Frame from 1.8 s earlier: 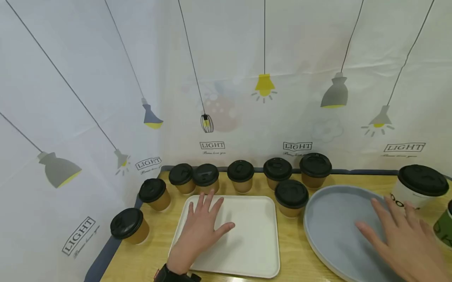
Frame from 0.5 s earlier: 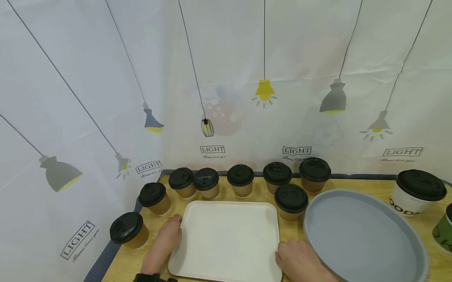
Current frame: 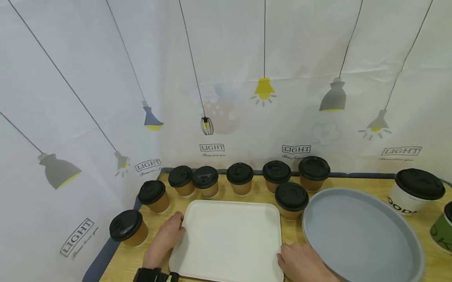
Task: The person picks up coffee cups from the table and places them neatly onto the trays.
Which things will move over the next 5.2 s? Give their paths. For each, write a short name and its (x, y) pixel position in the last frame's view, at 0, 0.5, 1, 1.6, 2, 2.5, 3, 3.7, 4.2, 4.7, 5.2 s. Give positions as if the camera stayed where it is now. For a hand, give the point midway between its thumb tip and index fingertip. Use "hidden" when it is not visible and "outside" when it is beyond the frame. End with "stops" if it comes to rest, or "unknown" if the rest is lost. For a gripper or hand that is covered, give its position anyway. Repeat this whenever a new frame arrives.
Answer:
brown paper cup with black lid: (129, 228) (129, 228) (129, 228) (128, 227) (122, 224) (172, 208) (228, 206) (256, 208) (259, 207) stops
left hand: (186, 219) (166, 207) (128, 212) (130, 215) (126, 211) (177, 198) (231, 199) (258, 199) (259, 200) stops

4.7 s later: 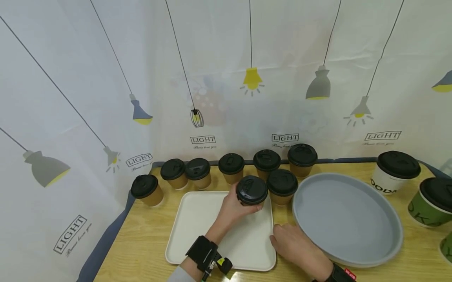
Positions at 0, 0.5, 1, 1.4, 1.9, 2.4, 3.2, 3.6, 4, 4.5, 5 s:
brown paper cup with black lid: (148, 190) (148, 190) (148, 190) (148, 190) (148, 190) (148, 190) (147, 190) (147, 190) (145, 191) (158, 190) (204, 190)
left hand: (251, 190) (251, 192) (234, 194) (207, 184) (175, 187) (143, 186) (148, 190) (151, 187) (149, 186) (166, 184) (209, 186)

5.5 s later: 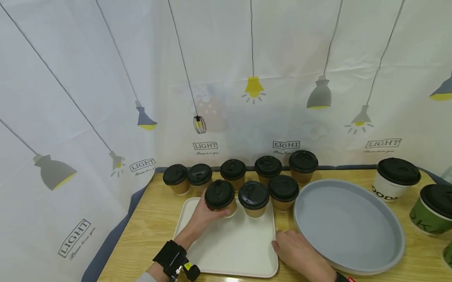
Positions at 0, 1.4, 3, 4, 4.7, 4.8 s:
left hand: (225, 193) (228, 204) (166, 179) (176, 173) stops
right hand: (275, 239) (276, 247) stops

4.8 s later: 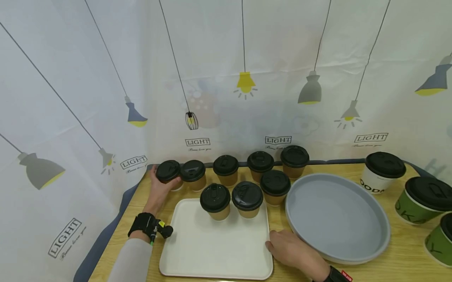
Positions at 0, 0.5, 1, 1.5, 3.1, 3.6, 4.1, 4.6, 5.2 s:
white rectangular tray: (219, 237) (219, 237) (219, 237) (219, 237) (219, 237) (220, 237) (220, 237) (222, 243) (225, 246)
brown paper cup with black lid: (169, 175) (162, 172) (166, 187) (174, 201) (187, 206) (190, 207) stops
left hand: (170, 169) (165, 167) (169, 182) (177, 195) (189, 200) (175, 200) (173, 190) (178, 186) (189, 176)
right hand: (267, 241) (267, 241) (267, 241) (267, 241) (267, 241) (267, 241) (267, 243) (273, 252) (276, 256)

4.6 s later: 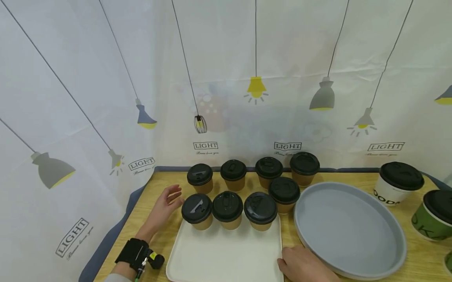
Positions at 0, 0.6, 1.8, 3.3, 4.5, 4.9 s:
brown paper cup with black lid: (201, 179) (201, 178) (191, 179) (207, 192) (260, 257) (260, 258)
left hand: (185, 189) (195, 179) (194, 174) (211, 190) (260, 247) (251, 245)

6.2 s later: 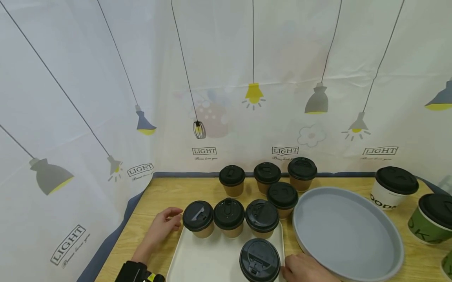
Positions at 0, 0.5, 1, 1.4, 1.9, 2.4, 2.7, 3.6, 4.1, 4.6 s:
white rectangular tray: (229, 259) (229, 259) (229, 259) (229, 259) (229, 259) (229, 259) (230, 259) (253, 262) stops
gray round tray: (347, 233) (347, 233) (347, 233) (354, 234) (367, 231) (374, 230) stops
left hand: (184, 209) (189, 212) (188, 215) (189, 216) (189, 216) (186, 219) (187, 221) (204, 225) (204, 199) (220, 177)
right hand: (284, 269) (289, 252) (300, 242) (307, 243) (318, 239) (313, 235) (287, 247) (302, 252) stops

